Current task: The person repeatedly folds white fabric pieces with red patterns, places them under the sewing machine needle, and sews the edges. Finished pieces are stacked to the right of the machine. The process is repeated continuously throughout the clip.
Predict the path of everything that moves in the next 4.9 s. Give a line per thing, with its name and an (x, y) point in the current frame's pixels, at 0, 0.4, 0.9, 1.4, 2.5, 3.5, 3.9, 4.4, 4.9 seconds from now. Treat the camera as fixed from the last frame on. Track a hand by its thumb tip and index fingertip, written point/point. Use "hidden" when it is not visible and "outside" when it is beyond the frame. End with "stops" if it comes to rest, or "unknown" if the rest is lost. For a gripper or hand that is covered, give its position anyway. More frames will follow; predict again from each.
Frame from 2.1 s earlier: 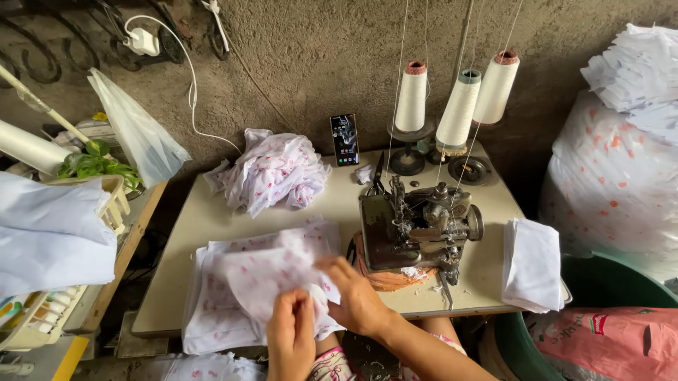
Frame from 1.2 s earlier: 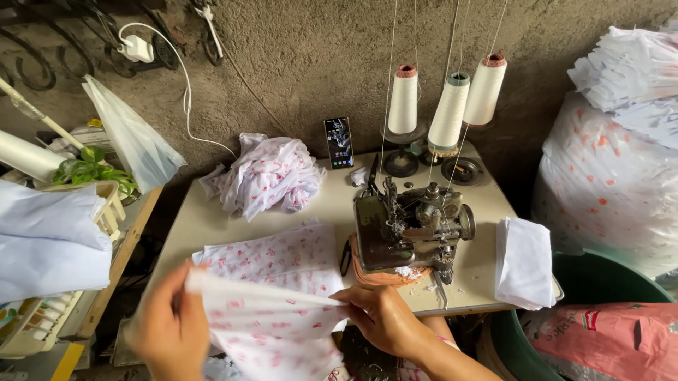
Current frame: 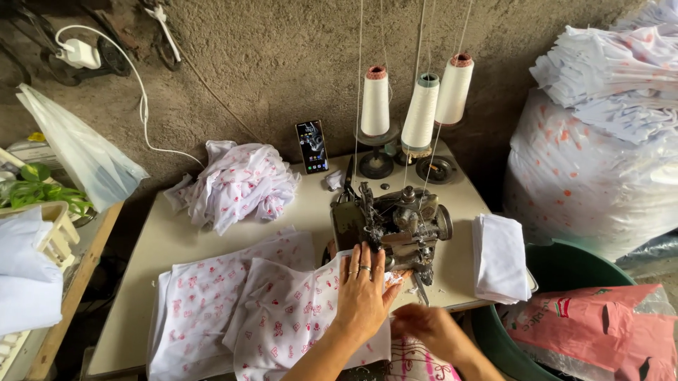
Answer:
white fabric piece with red print: (302, 312) (315, 318) stops
plain white fabric strip: (501, 257) (501, 257) (500, 247) (504, 248) (593, 251) (375, 305) (379, 313) (362, 309) (362, 301)
left hand: (402, 283)/(380, 248) (449, 302)/(451, 293) (495, 271)/(484, 262) (491, 270)/(490, 267) (507, 309)/(498, 282) (347, 265)/(345, 272) (347, 265)/(350, 267) (338, 262)/(336, 253) (330, 250)/(328, 243)
right hand: (400, 329)/(391, 321) (487, 282)/(487, 281) (500, 276)/(496, 277) (489, 290)/(496, 265) (614, 262)/(612, 266) (403, 306)/(401, 316) (406, 349)/(393, 340) (390, 353)/(384, 361) (393, 349)/(387, 345)

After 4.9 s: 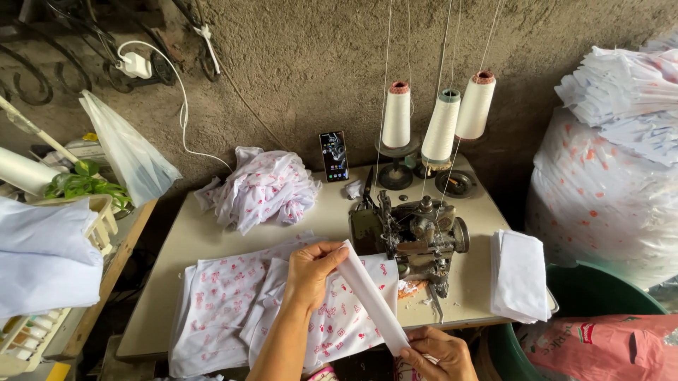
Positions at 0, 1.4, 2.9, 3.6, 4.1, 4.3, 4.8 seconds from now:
white fabric piece with red print: (331, 321) (317, 319) (314, 308) (318, 300) (316, 302) (317, 300) (310, 291)
plain white fabric strip: (373, 298) (397, 337) (387, 268) (380, 255) (373, 240) (371, 236) (365, 230)
left hand: (345, 252)/(344, 245) (415, 294)/(395, 264) (392, 292)/(395, 273) (390, 287)/(396, 276) (393, 281)/(394, 271) (397, 280)/(394, 273) (394, 274)/(394, 266)
right hand: (402, 351)/(397, 348) (403, 375)/(401, 367) (410, 291)/(398, 281) (410, 285)/(401, 275) (409, 286)/(400, 276) (408, 286)/(397, 280) (415, 295)/(406, 289)

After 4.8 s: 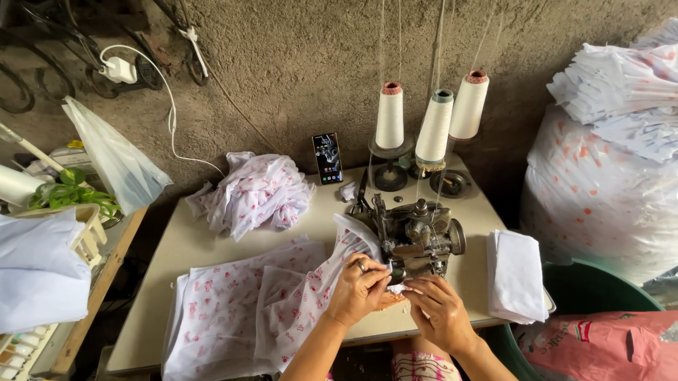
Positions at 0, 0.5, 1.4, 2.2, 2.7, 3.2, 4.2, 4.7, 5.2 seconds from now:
white fabric piece with red print: (305, 296) (298, 305) (340, 300) (343, 337) (337, 316) (317, 328) (336, 326) stops
left hand: (390, 278)/(390, 269) (372, 247)/(357, 221) (313, 268)/(309, 260) (311, 294)/(316, 306) (362, 248)/(361, 234) (398, 295)/(391, 266) (504, 291)/(502, 282) (491, 291)/(492, 278) (507, 292)/(492, 280)
right hand: (411, 299)/(402, 293) (372, 335)/(372, 318) (360, 345)/(350, 334) (364, 363)/(362, 353) (373, 350)/(367, 344) (388, 371)/(380, 367) (519, 297)/(514, 298) (512, 293)/(516, 302) (519, 300)/(510, 302)

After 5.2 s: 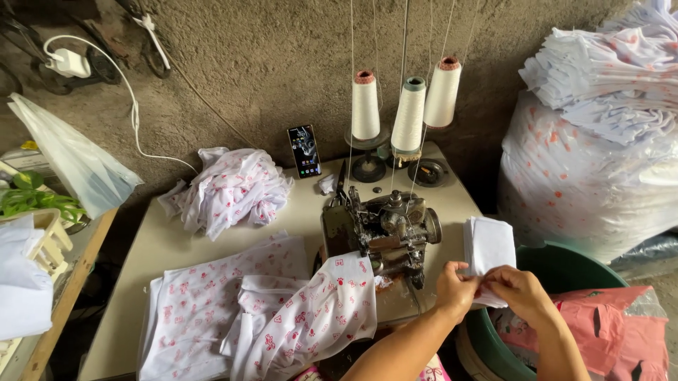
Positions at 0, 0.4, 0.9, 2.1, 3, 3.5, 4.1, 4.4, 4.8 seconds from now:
white fabric piece with red print: (310, 317) (310, 317) (310, 317) (310, 317) (310, 317) (310, 317) (310, 317) (310, 317) (286, 329)
plain white fabric strip: (492, 250) (492, 250) (511, 271) (363, 296) (349, 324) (354, 307) (370, 313) (367, 317) (367, 320)
left hand: (481, 278)/(467, 267) (481, 281)/(467, 266) (468, 285)/(481, 283) (320, 303)/(330, 306) (335, 284)/(321, 286) (318, 259)/(315, 252) (354, 255)/(348, 244) (351, 259)/(345, 248) (352, 266)/(350, 265)
right hand: (492, 285)/(484, 287) (480, 291)/(487, 289) (530, 251)/(531, 252) (406, 287)/(403, 246) (377, 365)/(381, 374) (392, 341)/(414, 358) (383, 354)/(384, 329) (379, 368)/(378, 371) (379, 369)/(375, 364)

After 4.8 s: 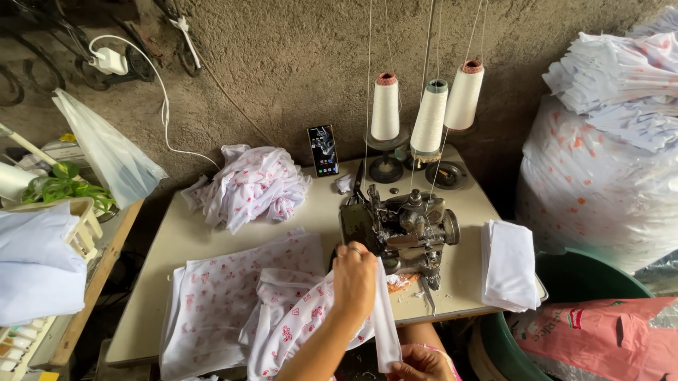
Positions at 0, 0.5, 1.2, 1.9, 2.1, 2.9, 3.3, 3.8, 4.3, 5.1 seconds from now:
white fabric piece with red print: (307, 317) (310, 315) (310, 310) (317, 302) (310, 302) (308, 298) (304, 291) (299, 300) (310, 316) (326, 300)
plain white fabric strip: (385, 314) (390, 309) (380, 282) (378, 260) (373, 251) (365, 233) (358, 225) (353, 229) hidden hidden
left hand: (369, 263)/(367, 262) (379, 288)/(386, 258) (379, 279)/(387, 266) (385, 290)/(388, 270) (386, 283)/(387, 266) (386, 277)/(387, 270) (386, 270)/(387, 262) (368, 241)/(367, 227) (381, 289)/(376, 283) (314, 273)/(317, 275)
right hand: (393, 366)/(389, 361) (398, 347)/(395, 351) (400, 286)/(388, 275) (400, 277)/(389, 266) (401, 281)/(389, 270) (401, 281)/(390, 275) (418, 278)/(410, 271) (419, 298)/(411, 290) (366, 350)/(363, 312) (359, 332)/(353, 302)

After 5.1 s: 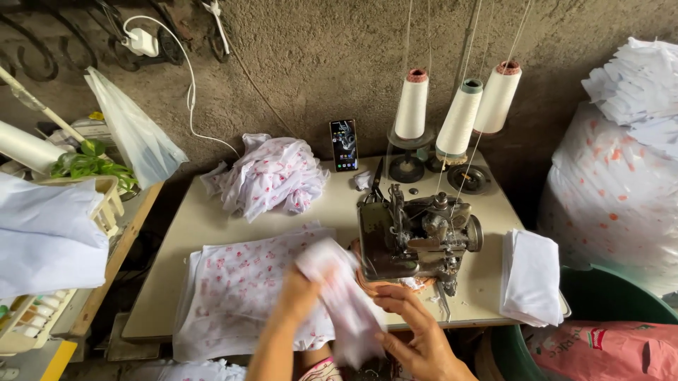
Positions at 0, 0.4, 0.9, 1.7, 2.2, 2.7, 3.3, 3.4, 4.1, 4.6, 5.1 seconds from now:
white fabric piece with red print: (341, 296) (274, 166) stops
white fabric piece with red print: hidden (262, 289) (267, 287) (265, 287) (290, 313) (288, 302) (315, 336) (317, 335) (286, 309) (326, 303) (328, 306)
left hand: (331, 268)/(334, 271) (324, 286)/(319, 269) (325, 321)/(325, 321) (320, 312)/(321, 317) (281, 343)/(279, 334) (222, 232)/(223, 222) (262, 297)/(260, 289) (264, 295)/(261, 289) (226, 223)/(230, 222) (397, 257)/(392, 255) (424, 286)/(406, 254)
right hand: (377, 332)/(372, 301) (374, 336)/(368, 326) (345, 325)/(345, 317) (334, 317)/(336, 321) (340, 303)/(315, 286) (340, 332)/(334, 330) (364, 308)/(358, 312) (360, 305)/(359, 300) (353, 319)/(351, 327) (380, 329)/(374, 322) (404, 335)/(397, 336)

